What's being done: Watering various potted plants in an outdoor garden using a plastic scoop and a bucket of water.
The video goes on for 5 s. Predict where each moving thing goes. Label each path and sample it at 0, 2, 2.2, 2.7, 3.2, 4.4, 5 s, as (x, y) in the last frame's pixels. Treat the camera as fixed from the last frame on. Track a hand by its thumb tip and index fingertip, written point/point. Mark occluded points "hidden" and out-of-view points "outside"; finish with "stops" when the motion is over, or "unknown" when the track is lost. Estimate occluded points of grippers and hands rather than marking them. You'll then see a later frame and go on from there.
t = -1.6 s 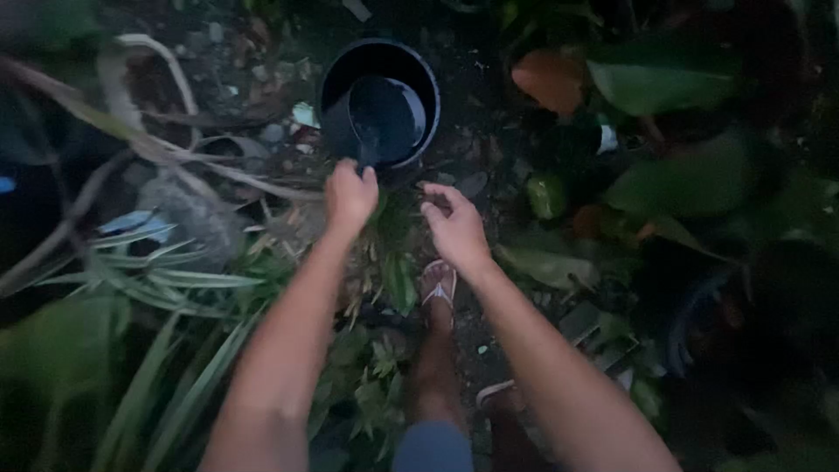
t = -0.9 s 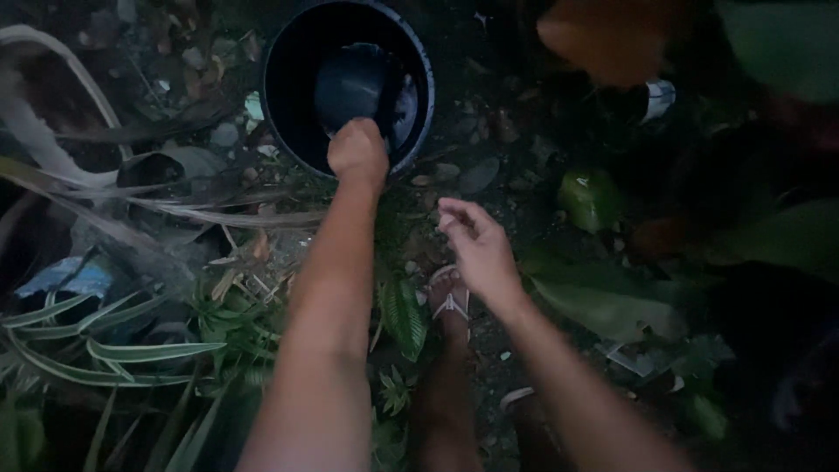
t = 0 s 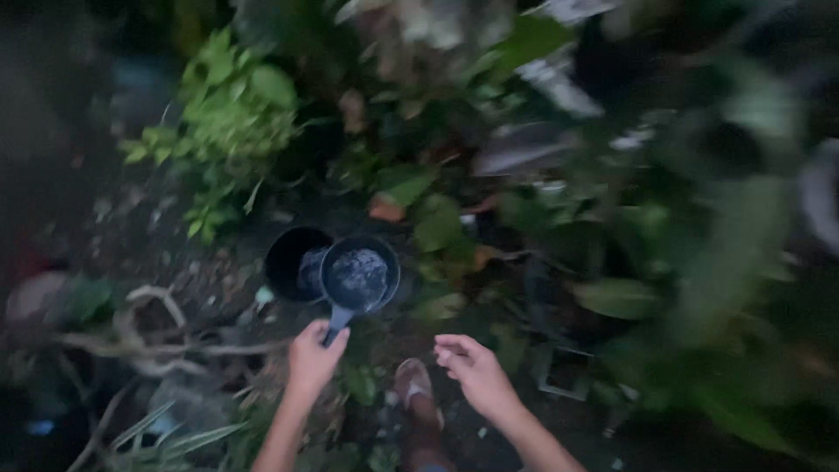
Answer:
dark plastic water scoop with handle: (359, 275) outside outside outside outside outside outside
left hand: (345, 330)/(335, 328) outside/(691, 466) outside outside outside outside outside
right hand: (445, 352)/(438, 339) outside outside outside outside outside outside

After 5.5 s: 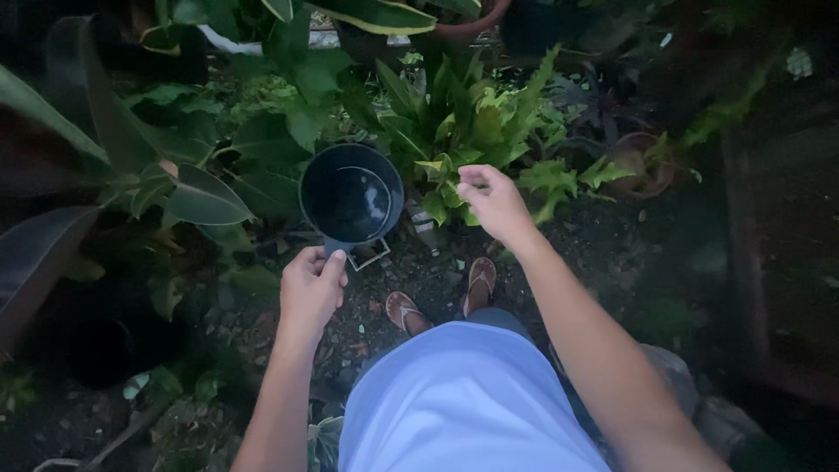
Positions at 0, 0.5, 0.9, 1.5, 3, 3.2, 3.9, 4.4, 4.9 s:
dark plastic water scoop with handle: (351, 194) (377, 188) (385, 174) (386, 177) (391, 113) (399, 101) (409, 87) (408, 95) (412, 96)
left hand: (341, 252)/(341, 257) (362, 241)/(362, 249) (371, 225)/(369, 229) (372, 223)/(369, 231) (391, 174)/(372, 175) (399, 159)/(380, 161) (410, 144)/(383, 137) (410, 150)/(384, 141) (412, 154)/(387, 145)
right hand: (461, 187)/(460, 173) (445, 187)/(444, 173) (440, 173)/(435, 162) (450, 177)/(445, 166) (463, 110)/(455, 107) (445, 111)/(440, 114) (435, 120)/(431, 114) (447, 113)/(440, 111) (444, 126)/(435, 116)

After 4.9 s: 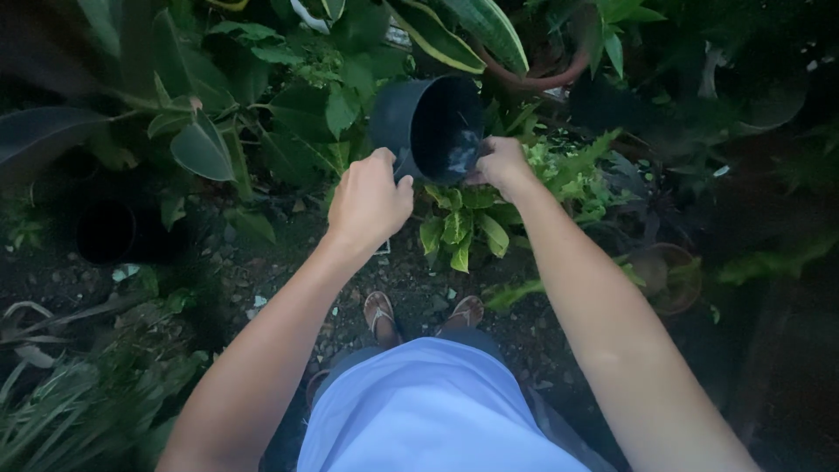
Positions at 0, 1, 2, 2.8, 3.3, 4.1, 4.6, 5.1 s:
dark plastic water scoop with handle: (430, 128) (425, 129) (427, 127) (423, 131) (407, 143) (417, 145) (403, 157) (418, 160)
left hand: (407, 182)/(390, 163) (404, 183)/(386, 165) (404, 181)/(387, 164) (402, 188)/(385, 168) (387, 194)/(368, 175) (393, 197)/(376, 180) (379, 208)/(362, 195) (393, 211)/(379, 205)
right hand: (472, 163)/(467, 150) (469, 162)/(466, 157) (467, 172)/(464, 164) (463, 168)/(460, 160) (462, 171)/(459, 167) (467, 180)/(463, 169) (463, 165)/(460, 177) (473, 186)/(470, 173)

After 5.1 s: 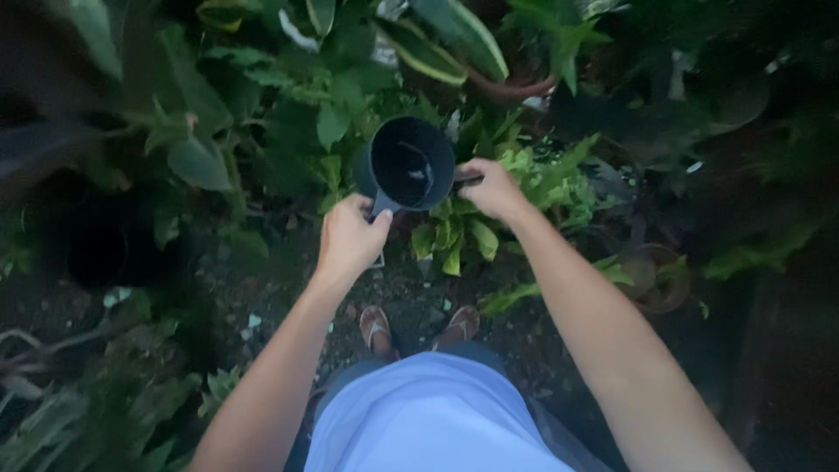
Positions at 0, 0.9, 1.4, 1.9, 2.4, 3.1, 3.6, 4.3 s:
dark plastic water scoop with handle: (409, 164) (508, 146) (550, 140) (579, 88) (642, 14) (625, 22) (623, 17) (629, 13)
left hand: (387, 213)/(373, 208) (496, 205)/(485, 200) (529, 196)/(524, 196) (502, 106)/(501, 123) (545, 55)/(546, 81) (518, 57)/(516, 72) (523, 55)/(520, 63) (527, 48)/(528, 61)
right hand: (464, 191)/(460, 178) (552, 171)/(537, 170) (581, 169)/(564, 165) (612, 104)/(632, 107) (681, 9)/(702, 31) (662, 8)/(693, 20) outside outside

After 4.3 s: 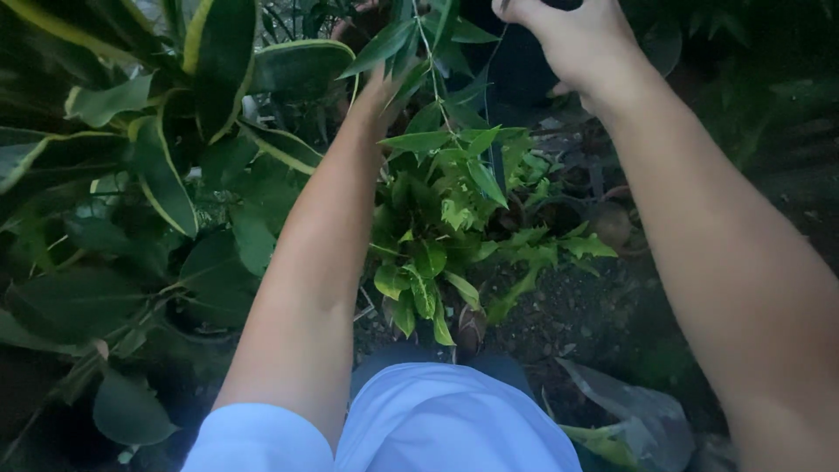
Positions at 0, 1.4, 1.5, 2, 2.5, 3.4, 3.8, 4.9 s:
dark plastic water scoop with handle: (518, 55) (542, 107) (537, 128) (519, 194) (484, 210) (509, 127) (516, 68) (497, 7)
left hand: (421, 76)/(428, 85) (423, 62)/(415, 60) (445, 96)/(429, 86) (481, 216)/(456, 193) (455, 261)/(460, 263) (496, 194)/(465, 166) (515, 132)/(487, 98) (525, 63)/(527, 56)
right hand: (506, 23)/outside (581, 100)/(584, 96) (586, 124)/(589, 119) (564, 204)/(546, 195) (520, 229)/(509, 218) (532, 171)/(531, 142) (543, 164)/(541, 114) (547, 171)/(549, 125)

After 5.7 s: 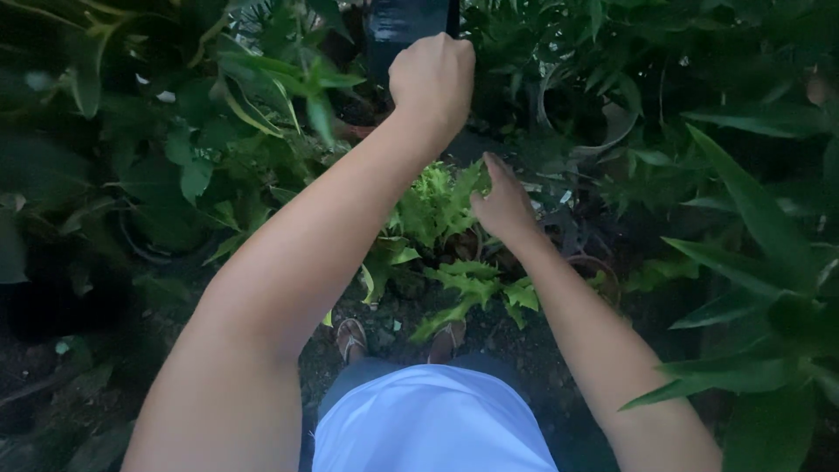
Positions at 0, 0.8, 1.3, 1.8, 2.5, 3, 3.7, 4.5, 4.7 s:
dark plastic water scoop with handle: (409, 29) (414, 28) (408, 54) (291, 207) (90, 371) (3, 395) outside outside outside
left hand: (442, 79)/(445, 76) (451, 74)/(457, 72) (416, 101)/(411, 87) (279, 279)/(271, 254) (92, 450)/(78, 434) (23, 462)/(35, 446) outside outside outside
right hand: (474, 193)/(490, 150) (469, 195)/(484, 153) (467, 195)/(475, 157) (377, 203)/(376, 213) (148, 353)/(162, 349) (46, 371)/(58, 368) outside outside outside

